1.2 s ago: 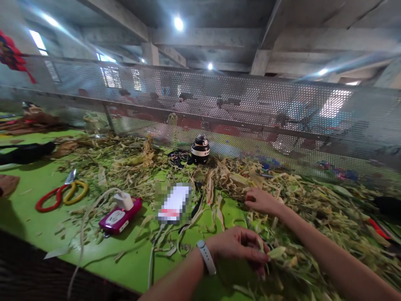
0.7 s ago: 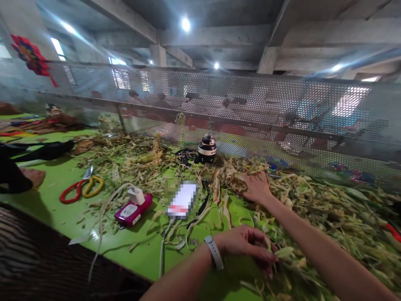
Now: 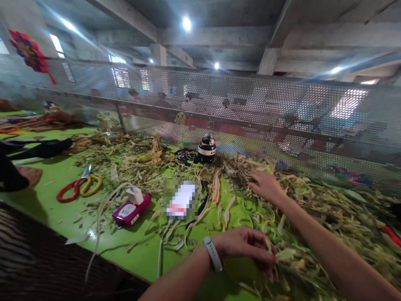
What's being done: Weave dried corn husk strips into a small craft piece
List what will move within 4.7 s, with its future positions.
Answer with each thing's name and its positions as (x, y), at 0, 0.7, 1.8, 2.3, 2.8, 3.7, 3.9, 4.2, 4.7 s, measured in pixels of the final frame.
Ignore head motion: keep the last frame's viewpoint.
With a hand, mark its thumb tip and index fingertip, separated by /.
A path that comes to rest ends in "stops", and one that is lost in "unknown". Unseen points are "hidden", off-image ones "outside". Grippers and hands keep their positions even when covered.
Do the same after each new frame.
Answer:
woven corn husk craft piece: (276, 253) (260, 216) (253, 215) (256, 216) (261, 226) (234, 200) (234, 198) (237, 199) (245, 208)
left hand: (275, 260)/(276, 257) (259, 219)/(258, 221) (254, 215)/(253, 219) (260, 218)/(255, 218) (267, 233)/(262, 238) (237, 201)/(233, 202) (237, 201)/(235, 200) (242, 205)/(238, 203) (254, 216)/(245, 204)
right hand: (249, 183)/(248, 178) (261, 222)/(254, 227) (259, 222)/(257, 232) (257, 229)/(257, 239) (261, 222)/(267, 237) (279, 212)/(282, 218) (272, 214)/(278, 221) (276, 202)/(280, 208) (255, 227)/(258, 230)

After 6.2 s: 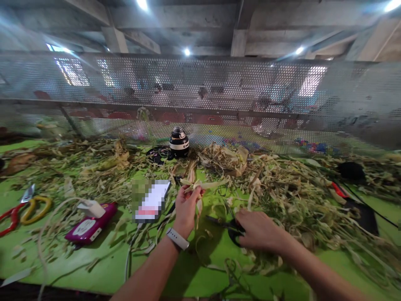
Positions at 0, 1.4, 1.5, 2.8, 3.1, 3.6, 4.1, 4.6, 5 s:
woven corn husk craft piece: (197, 187) (201, 187) (200, 187) (205, 189) (207, 190) (206, 189) (217, 199) stops
black scissors: (228, 227) (236, 206) (236, 205) (247, 205) (245, 206) (241, 203) (236, 201) (228, 205) (226, 206)
left hand: (202, 187)/(194, 187) (202, 187)/(195, 185) (202, 187)/(195, 185) (207, 190)/(200, 184) (209, 192)/(202, 186) (210, 191)/(202, 186) (221, 202)/(214, 196) (221, 202)/(213, 196) (224, 206)/(216, 196)
right hand: (244, 234)/(240, 227) (229, 200)/(234, 208) (229, 199)/(234, 207) (258, 210)/(250, 213) (253, 211)/(250, 219) (246, 211)/(250, 214) (230, 210)/(237, 202) (220, 216)/(232, 206) (219, 217)/(229, 208)

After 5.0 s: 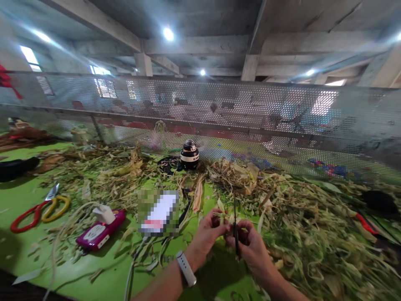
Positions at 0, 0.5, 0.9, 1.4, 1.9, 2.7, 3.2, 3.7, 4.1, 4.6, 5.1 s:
black scissors: (236, 227) (257, 218) (250, 221) (250, 225) (252, 221) (253, 224) (253, 224) (238, 212) stops
left hand: (232, 226)/(224, 214) (225, 216)/(217, 207) (227, 225)/(222, 211) (227, 225)/(222, 212) (226, 223)/(220, 210) (228, 222)/(221, 209) (229, 219)/(218, 209) (232, 221)/(221, 212) stops
right hand: (227, 239)/(238, 230) (251, 228)/(256, 221) (253, 238)/(257, 227) (252, 240)/(256, 229) (251, 232)/(261, 228) (254, 227)/(254, 223) (258, 225)/(256, 225) (235, 241)/(229, 235) (233, 232)/(235, 236) (235, 226)/(240, 223) (234, 228)/(238, 223)

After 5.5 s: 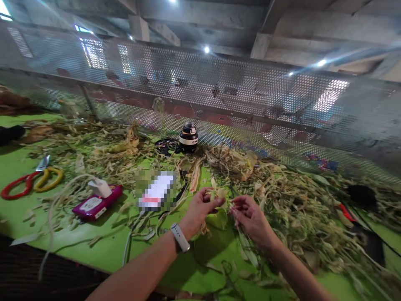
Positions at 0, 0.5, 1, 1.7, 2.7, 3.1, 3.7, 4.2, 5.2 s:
woven corn husk craft piece: (221, 196) (224, 200) (225, 201) (225, 201) (224, 200) (225, 200) (225, 201) (225, 200) (227, 203)
left hand: (226, 200)/(216, 193) (228, 206)/(219, 197) (229, 210)/(223, 201) (230, 211)/(224, 201) (230, 208)/(221, 198) (231, 210)/(222, 199) (231, 207)/(221, 197) (231, 207)/(222, 197) (232, 210)/(225, 203)
right hand: (232, 209)/(233, 204) (234, 212)/(228, 214) (237, 213)/(230, 214) (235, 212)/(232, 211) (234, 207)/(234, 207) (235, 208)/(234, 201) (234, 206)/(232, 207) (234, 205)/(234, 209) (233, 207)/(236, 212)

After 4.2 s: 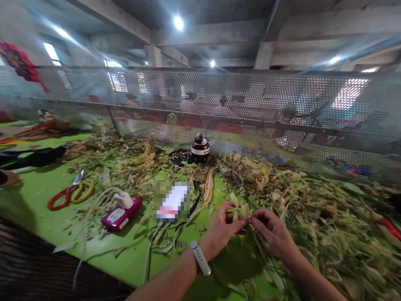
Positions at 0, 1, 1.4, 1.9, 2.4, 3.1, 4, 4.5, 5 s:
right hand: (251, 218)/(252, 222) (250, 220)/(254, 226) (251, 220)/(253, 226) (251, 220)/(253, 226) (252, 219)/(255, 227) (249, 219)/(251, 222) (252, 222)/(252, 210) (252, 224)/(251, 208) (255, 229)/(246, 224)

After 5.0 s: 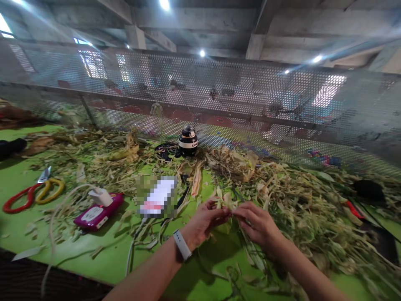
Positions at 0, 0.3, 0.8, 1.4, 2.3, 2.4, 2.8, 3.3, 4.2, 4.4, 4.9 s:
left hand: (230, 211)/(222, 203) (230, 212)/(222, 205) (230, 214)/(223, 207) (228, 216)/(222, 209) (234, 217)/(228, 209) (234, 216)/(226, 206) (237, 217)/(225, 205) (236, 215)/(225, 205) (237, 217)/(232, 213) (237, 217)/(231, 212) (235, 216)/(227, 206)
right hand: (240, 218)/(231, 214) (245, 218)/(230, 216) (242, 220)/(230, 217) (237, 221)/(232, 219) (240, 215)/(237, 216) (240, 212)/(237, 214) (240, 210)/(239, 213) (242, 208)/(240, 211) (237, 216)/(239, 224) stops

